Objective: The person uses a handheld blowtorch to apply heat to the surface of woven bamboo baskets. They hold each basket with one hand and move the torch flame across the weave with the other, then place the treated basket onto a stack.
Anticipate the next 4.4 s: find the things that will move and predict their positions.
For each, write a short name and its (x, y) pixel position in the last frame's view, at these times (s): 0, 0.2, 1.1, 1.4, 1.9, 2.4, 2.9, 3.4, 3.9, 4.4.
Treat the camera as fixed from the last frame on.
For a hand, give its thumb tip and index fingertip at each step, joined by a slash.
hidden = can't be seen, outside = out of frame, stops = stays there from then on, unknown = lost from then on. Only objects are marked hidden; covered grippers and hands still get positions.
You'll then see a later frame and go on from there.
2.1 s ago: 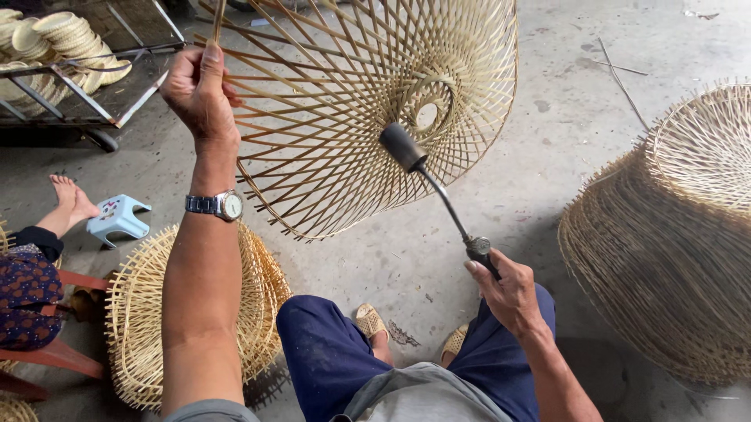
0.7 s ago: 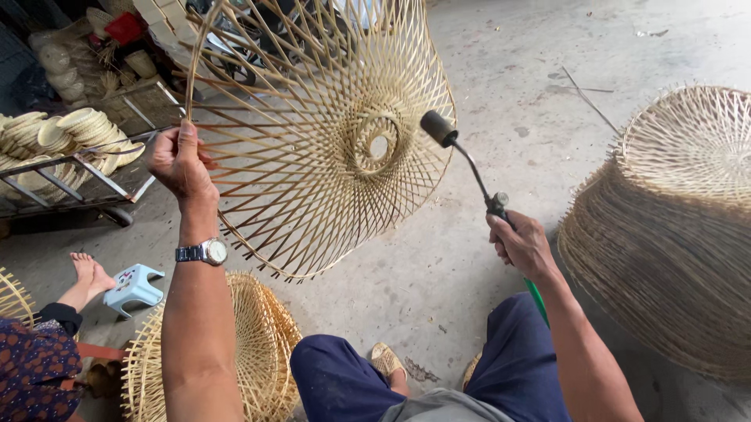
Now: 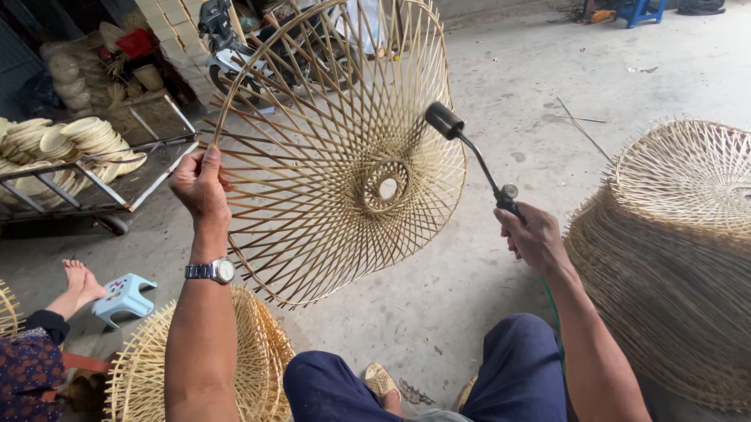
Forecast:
gas blowtorch with green hose: (483, 166) (485, 179) (457, 142) (423, 154) (401, 184) (391, 222) (393, 260) (419, 274) (423, 239) (437, 240)
woven bamboo basket: (350, 158) (352, 157) (382, 160) (383, 170) (375, 170) (372, 170) (360, 163) (337, 164) (348, 164) (358, 174)
left hand: (212, 148)/(217, 157) (216, 146)/(220, 155) (269, 155)/(276, 164) (279, 165)/(286, 173) (288, 176)/(292, 180) (271, 178)/(274, 178) (257, 172)/(263, 171) (228, 155)/(235, 154) (230, 162)/(236, 164) (238, 168)/(242, 172)
right hand: (501, 213)/(505, 231) (507, 220)/(511, 236) (473, 197)/(477, 200) (453, 206)/(457, 198) (431, 230)/(436, 219) (427, 271)/(433, 265) (431, 308)/(438, 304) (450, 322)/(454, 316) (451, 287)/(455, 290) (470, 282)/(476, 295)

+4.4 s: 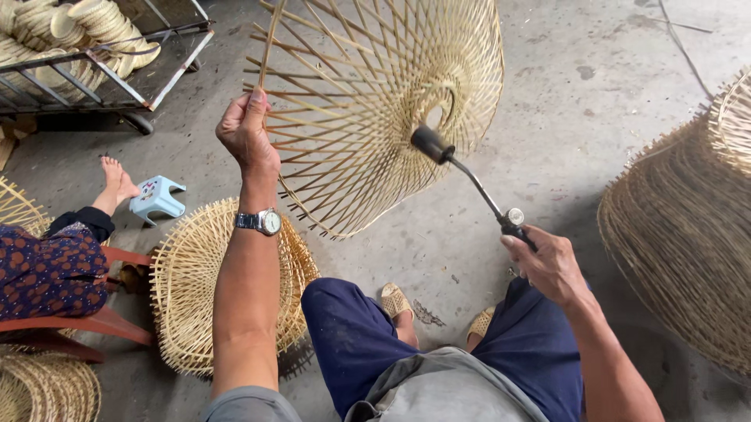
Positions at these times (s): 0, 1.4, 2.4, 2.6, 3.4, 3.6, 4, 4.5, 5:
gas blowtorch with green hose: (478, 186) (552, 70) (448, 135) (444, 127) (562, 84) (582, 102) (569, 157) (523, 158) (558, 145)
woven bamboo basket: (393, 103) (401, 183) (423, 229) (414, 234) (453, 209) (435, 203) (387, 187) (386, 191) (386, 159)
left hand: (258, 91)/(263, 96) (347, 127)/(337, 127) (473, 221)/(466, 208) (475, 219)/(462, 203) (425, 136)/(416, 155) (411, 130)/(400, 142) (358, 141)/(357, 146) (350, 115)/(348, 112) (313, 68)/(312, 64)
right hand: (509, 236)/(513, 249) (552, 146)/(565, 130) (470, 186)/(485, 181) (463, 181)/(478, 176) (569, 152)/(584, 149) (590, 171)/(603, 171) (581, 207)/(594, 219) (534, 204)/(550, 208) (561, 199)/(572, 207)

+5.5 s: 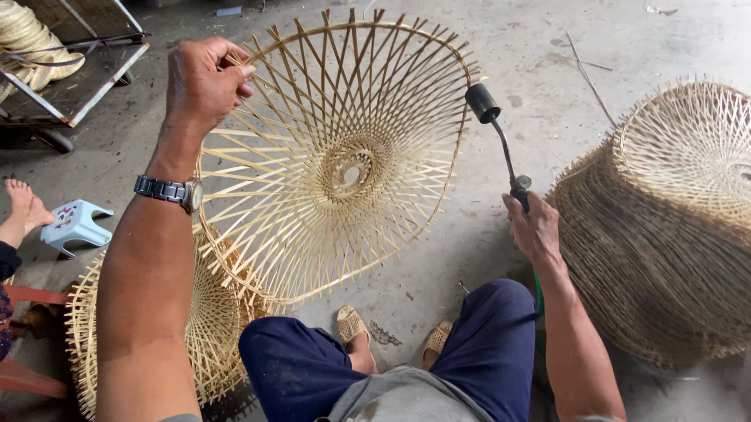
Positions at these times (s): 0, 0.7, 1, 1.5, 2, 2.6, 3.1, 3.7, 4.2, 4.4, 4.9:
gas blowtorch with green hose: (506, 152) (503, 160) (498, 170) (481, 204) (455, 197) (443, 211) (457, 225) (476, 204) (482, 184) (494, 166) (516, 121)
woven bamboo basket: (340, 162) (339, 159) (336, 155) (338, 153) (360, 143) (373, 134) (361, 124) (364, 123) (368, 121) (370, 122) (375, 129)
left hand: (250, 63)/(250, 58) (248, 58)/(247, 55) (232, 51)/(234, 46) (221, 50)/(223, 45) (236, 51)/(240, 43) (243, 37)/(246, 35) (192, 22)/(207, 26) (205, 32)/(205, 28) (211, 30)/(209, 28) (214, 35)/(212, 33) (227, 52)/(225, 45)
right hand: (506, 195)/(511, 205) (503, 204)/(509, 218) (500, 212)/(507, 227) (492, 234)/(498, 249) (466, 238)/(473, 251) (461, 251)/(471, 262) (464, 261)/(475, 278) (485, 240)/(486, 257) (493, 218)/(485, 229) (499, 208)/(488, 219) (515, 168)/(500, 177)

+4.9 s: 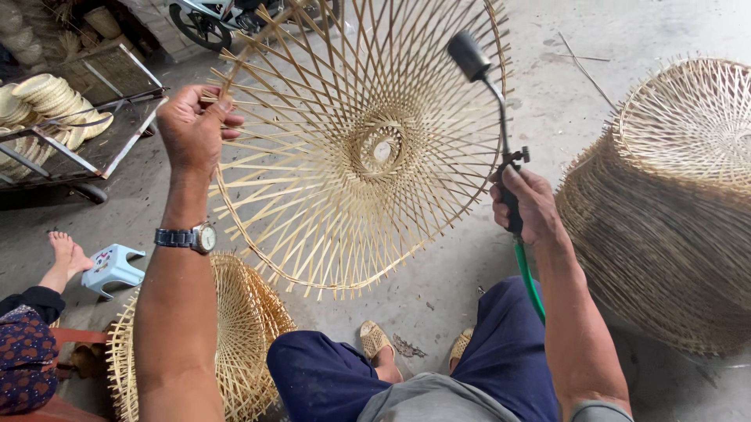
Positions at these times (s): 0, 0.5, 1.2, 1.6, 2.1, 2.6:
gas blowtorch with green hose: (502, 123) (432, 150) (416, 185) (413, 172) (405, 181) (401, 183)
woven bamboo basket: (370, 147) (379, 139) (384, 134) (386, 129) (383, 126) (383, 140)
left hand: (229, 96)/(226, 90) (247, 96)/(245, 92) (249, 90)/(248, 86) (263, 98)/(261, 93) (262, 88)/(261, 84) (271, 95)/(269, 91)
right hand: (507, 168)/(495, 178) (445, 200)/(439, 209) (439, 227)/(434, 237) (429, 220)/(423, 228) (420, 227)/(419, 238) (418, 235)/(416, 246)

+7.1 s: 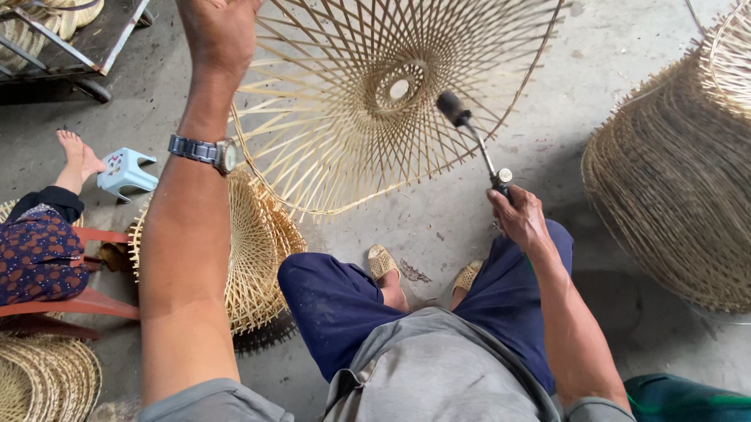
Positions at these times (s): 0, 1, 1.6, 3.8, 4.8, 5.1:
gas blowtorch with green hose: (482, 150) (481, 121) (507, 128) (522, 131) outside outside
woven bamboo basket: (387, 88) (413, 110) (338, 96) (201, 256) stops
left hand: outside/(257, 4) (326, 46)/(327, 40) (194, 111)/(193, 103) (353, 340)/(355, 345) (595, 126)/(604, 116) outside
right hand: (489, 193)/(497, 212) (495, 178)/(500, 186) (517, 182)/(522, 196) (512, 187)/(519, 203) outside outside

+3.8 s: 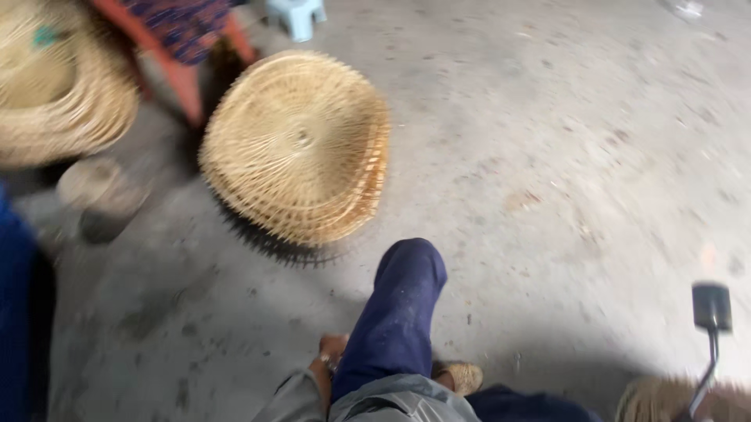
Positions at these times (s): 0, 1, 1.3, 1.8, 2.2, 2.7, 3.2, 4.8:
gas blowtorch with green hose: (712, 363) outside outside outside outside outside outside outside
left hand: (348, 327)/(346, 332) outside outside outside outside outside outside outside
right hand: (644, 388)/(635, 405) outside outside outside outside outside outside outside

